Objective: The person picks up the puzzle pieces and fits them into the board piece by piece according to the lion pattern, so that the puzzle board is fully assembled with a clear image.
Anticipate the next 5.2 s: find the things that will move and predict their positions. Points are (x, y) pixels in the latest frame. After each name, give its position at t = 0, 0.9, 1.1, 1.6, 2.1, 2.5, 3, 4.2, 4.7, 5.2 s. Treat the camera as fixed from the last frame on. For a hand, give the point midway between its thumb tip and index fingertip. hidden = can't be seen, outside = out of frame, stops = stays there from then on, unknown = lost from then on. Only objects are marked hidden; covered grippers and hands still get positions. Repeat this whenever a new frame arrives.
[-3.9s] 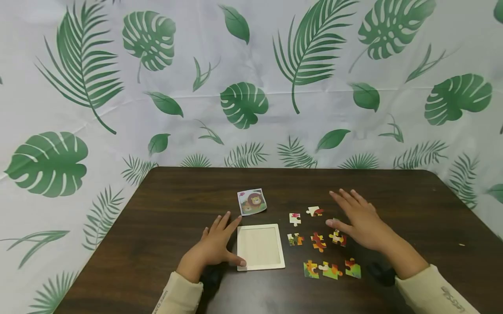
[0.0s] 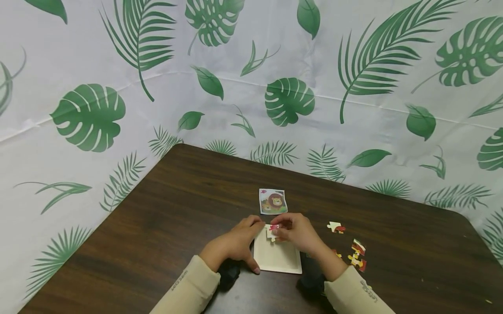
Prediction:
right hand: (274, 227) (270, 228) (271, 228) (271, 226) (273, 232) (273, 237) (273, 237) (317, 216) (333, 215) (339, 215)

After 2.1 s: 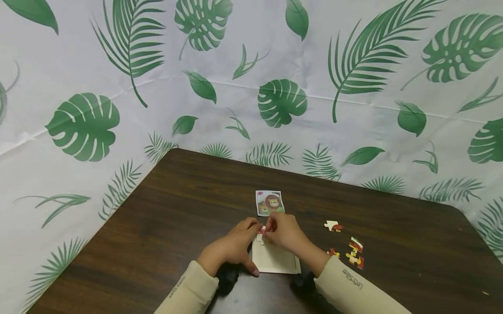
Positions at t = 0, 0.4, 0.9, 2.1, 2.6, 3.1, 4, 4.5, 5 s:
right hand: (269, 233) (269, 238) (269, 238) (313, 216) (329, 214) (334, 213) (331, 223) (331, 225) (332, 228)

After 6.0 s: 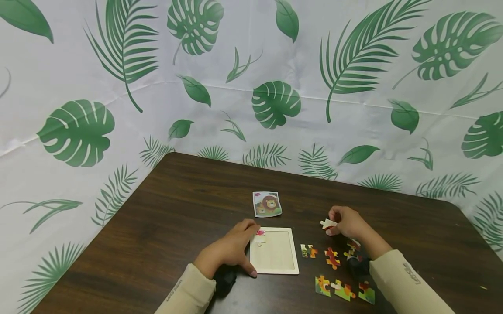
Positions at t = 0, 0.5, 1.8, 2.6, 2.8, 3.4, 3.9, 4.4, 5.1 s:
white puzzle piece with red-brown patch: (329, 224) (330, 223) (319, 220) (316, 221) (316, 222) (313, 223) (300, 225) (285, 230) (275, 235)
right hand: (331, 227) (331, 225) (321, 221) (318, 221) (319, 223) (316, 223) (304, 225) (289, 229) (280, 233)

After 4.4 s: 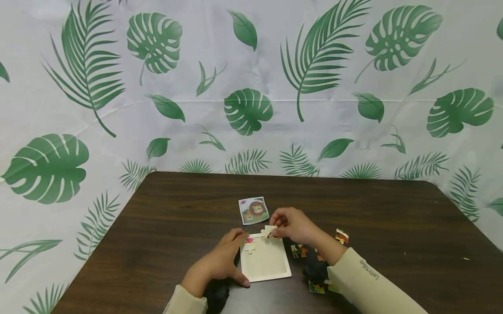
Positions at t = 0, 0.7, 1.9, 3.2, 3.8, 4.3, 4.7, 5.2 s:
white puzzle piece with red-brown patch: (270, 232) (260, 238) (258, 242) (259, 242) (259, 243) (260, 243) stops
right hand: (274, 230) (265, 236) (263, 238) (266, 240) (265, 240) (263, 239) (264, 236) (296, 217)

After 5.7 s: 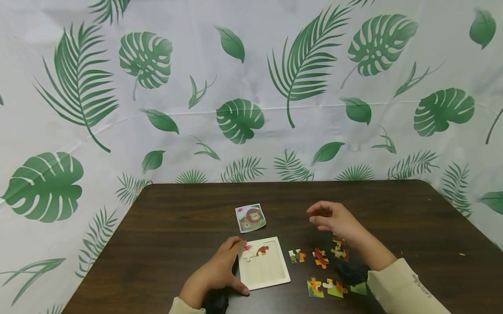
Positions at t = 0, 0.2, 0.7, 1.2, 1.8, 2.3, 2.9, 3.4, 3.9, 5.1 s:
red, green and white puzzle piece: (339, 240) (339, 240) (339, 240) (339, 240) (338, 238) (339, 238) (340, 236) (338, 232) (325, 231) (282, 240)
right hand: (311, 215) (317, 214) (328, 214) (334, 220) (336, 232) (340, 238) (341, 238) (338, 231) (324, 228) (282, 238)

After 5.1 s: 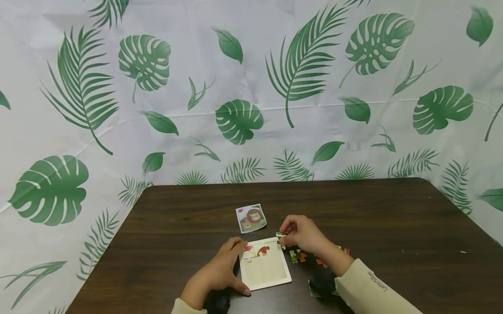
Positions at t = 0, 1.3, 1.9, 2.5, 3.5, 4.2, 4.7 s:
red, green and white puzzle piece: (282, 239) (272, 246) stops
right hand: (282, 237) (271, 241) (272, 241) (273, 243) (272, 241) (282, 226) (291, 230)

